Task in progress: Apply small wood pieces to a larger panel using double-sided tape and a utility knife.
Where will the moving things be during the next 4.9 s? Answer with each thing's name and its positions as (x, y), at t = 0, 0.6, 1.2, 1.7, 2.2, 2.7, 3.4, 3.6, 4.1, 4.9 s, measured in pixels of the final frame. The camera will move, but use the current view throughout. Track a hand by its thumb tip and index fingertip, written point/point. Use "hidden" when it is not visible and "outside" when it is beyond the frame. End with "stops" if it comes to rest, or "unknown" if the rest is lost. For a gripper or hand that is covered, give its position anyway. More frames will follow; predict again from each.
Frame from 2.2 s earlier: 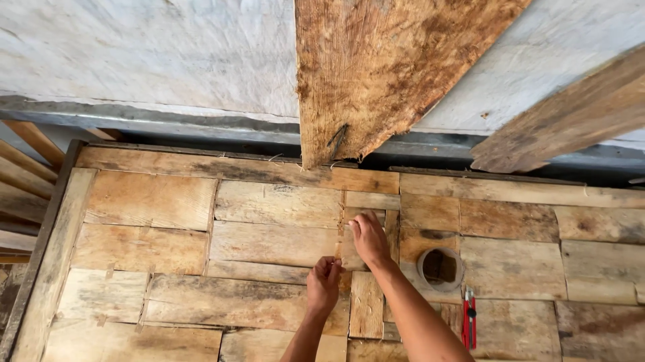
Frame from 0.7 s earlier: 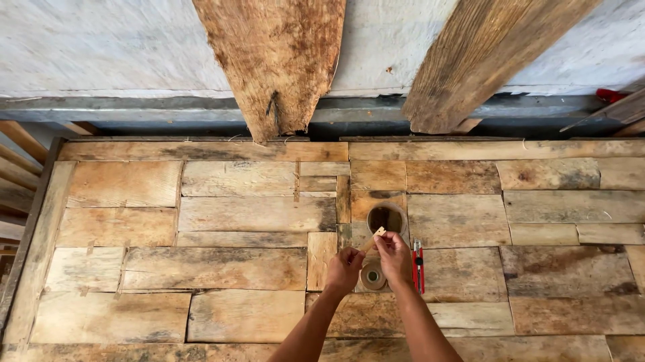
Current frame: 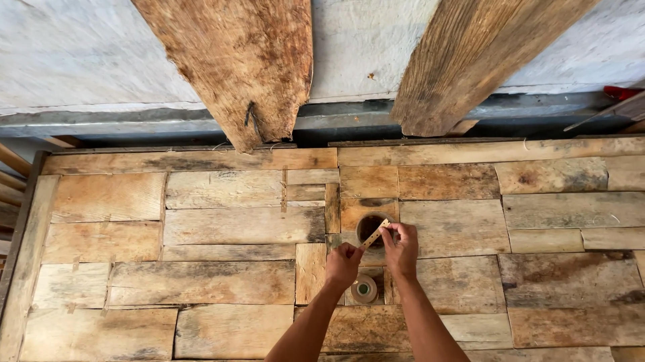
brown paper tape strip: (374, 235) (374, 232) (366, 245) (344, 251) (317, 273) (286, 270) (276, 243) (275, 238) (280, 216) (278, 210)
left hand: (363, 247)/(356, 258) (366, 244)/(357, 257) (360, 256)/(355, 264) (333, 265)/(335, 266) (309, 284)/(311, 288) (275, 287)/(278, 291) (264, 263)/(267, 267) (265, 257)/(271, 258) (276, 234)/(278, 237) (276, 226)/(281, 233)
right hand: (381, 228)/(388, 228) (369, 237)/(402, 222) (372, 232)/(402, 228) (388, 238)/(394, 239) (331, 258)/(325, 257) (298, 245)/(295, 240) (286, 224)/(286, 227) (285, 221)/(285, 224) (284, 194)/(288, 196) (279, 188)/(283, 188)

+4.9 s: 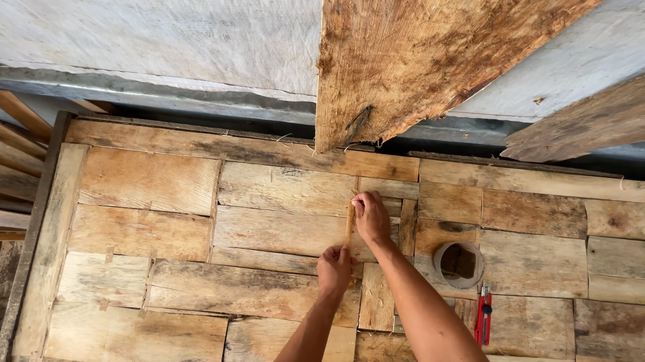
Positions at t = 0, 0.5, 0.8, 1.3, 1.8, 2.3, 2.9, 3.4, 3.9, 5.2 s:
right hand: (354, 200)/(357, 201) (355, 200)/(357, 201) (354, 201)/(357, 202) (357, 200)/(363, 197) (353, 198)/(363, 196) (355, 200)/(365, 197) (349, 209)/(369, 204) (347, 213)/(368, 204) (348, 220)/(367, 204) (343, 224)/(363, 206)

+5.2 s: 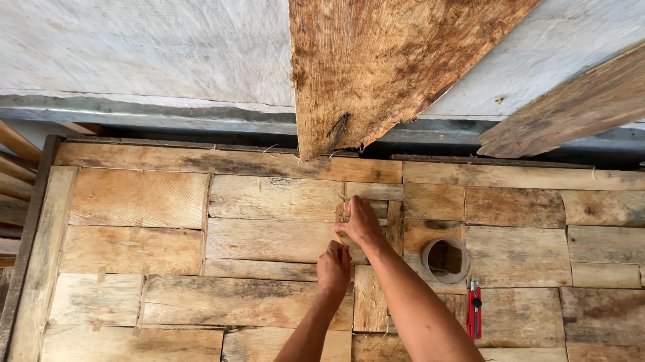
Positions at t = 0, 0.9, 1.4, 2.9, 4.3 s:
brown paper tape strip: (340, 239) (330, 243) (317, 237) (342, 267) (448, 265)
left hand: (346, 246)/(342, 253) (328, 246)/(330, 251) (317, 241)/(313, 234) (335, 265)/(338, 266) (439, 275)/(428, 285)
right hand: (332, 229)/(350, 210) (332, 230)/(349, 211) (334, 220)/(350, 210) (351, 262)/(343, 260) (457, 262)/(484, 261)

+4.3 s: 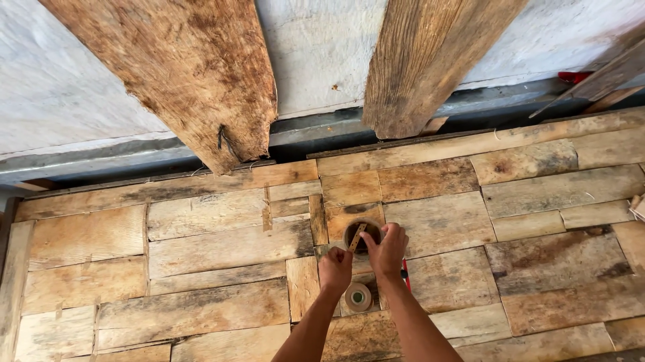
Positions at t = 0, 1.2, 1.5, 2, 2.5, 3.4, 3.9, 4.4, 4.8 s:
brown paper tape strip: (356, 239) (340, 264) (325, 275) (274, 290) (218, 289) (204, 227) (209, 216) stops
left hand: (351, 250)/(345, 261) (333, 274)/(335, 277) (315, 292)/(317, 295) (259, 309)/(261, 311) (193, 312)/(196, 314) (200, 243)/(205, 248) (204, 227)/(210, 233) stops
right hand: (361, 234)/(383, 229) (347, 264)/(345, 265) (335, 262)/(338, 257) (289, 270)/(290, 267) (237, 269)/(238, 267) (206, 208)/(210, 209) (209, 196)/(213, 197) stops

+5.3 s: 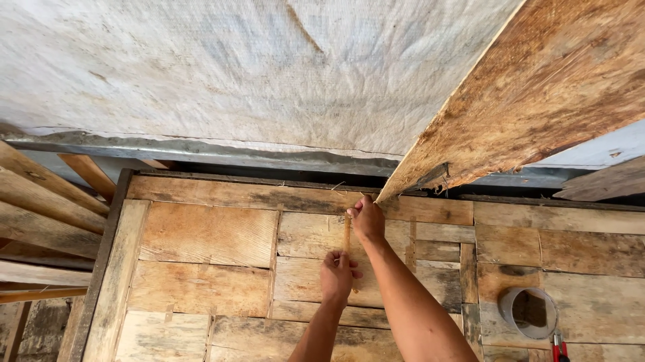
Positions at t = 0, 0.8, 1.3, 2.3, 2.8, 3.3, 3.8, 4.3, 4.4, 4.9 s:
brown paper tape strip: (347, 235) (347, 233) (346, 233) (350, 246) (335, 251) (336, 258) (335, 268) (335, 270) (336, 270) (326, 264)
left hand: (344, 252)/(348, 257) (346, 242)/(348, 249) (348, 241)/(344, 250) (354, 253)/(354, 261) (339, 264)/(340, 268) (334, 269)/(337, 273) (335, 278)/(338, 282) (334, 280)/(337, 283) (337, 275)/(340, 279) (327, 272)/(330, 279)
right hand: (348, 209)/(358, 207) (344, 215)/(358, 211) (343, 218)/(358, 211) (344, 216)/(358, 210) (341, 213)/(358, 211) (353, 206)/(357, 209) (346, 246)/(351, 249) stops

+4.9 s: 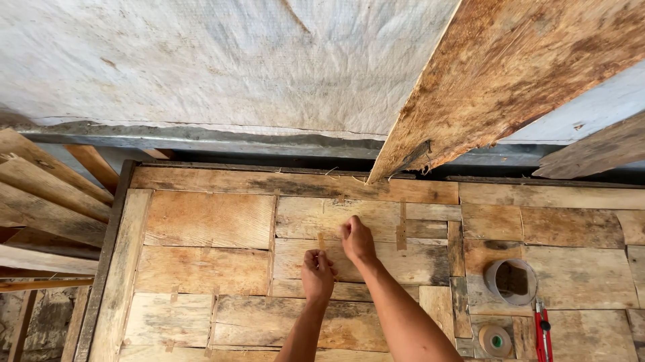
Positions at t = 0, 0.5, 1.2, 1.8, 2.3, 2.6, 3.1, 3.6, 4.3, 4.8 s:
brown paper tape strip: (321, 243) (324, 245) (335, 247) (339, 249) (339, 250) (338, 251) (338, 253) (339, 253) (350, 254) (318, 247)
left hand: (322, 251)/(326, 257) (323, 252)/(326, 258) (334, 255)/(337, 260) (337, 255)/(340, 261) (337, 256)/(340, 262) (337, 258)/(339, 263) (337, 256)/(340, 263) (340, 252)/(340, 262) (352, 260)/(350, 265) (323, 247)/(324, 255)
right hand: (339, 227)/(345, 232) (344, 224)/(348, 225) (342, 231)/(350, 232) (337, 235)/(350, 233) (336, 235)/(351, 234) (336, 237)/(350, 233) (338, 241)/(352, 232) (335, 243)/(353, 232) (339, 231)/(349, 232) (336, 242)/(351, 232)

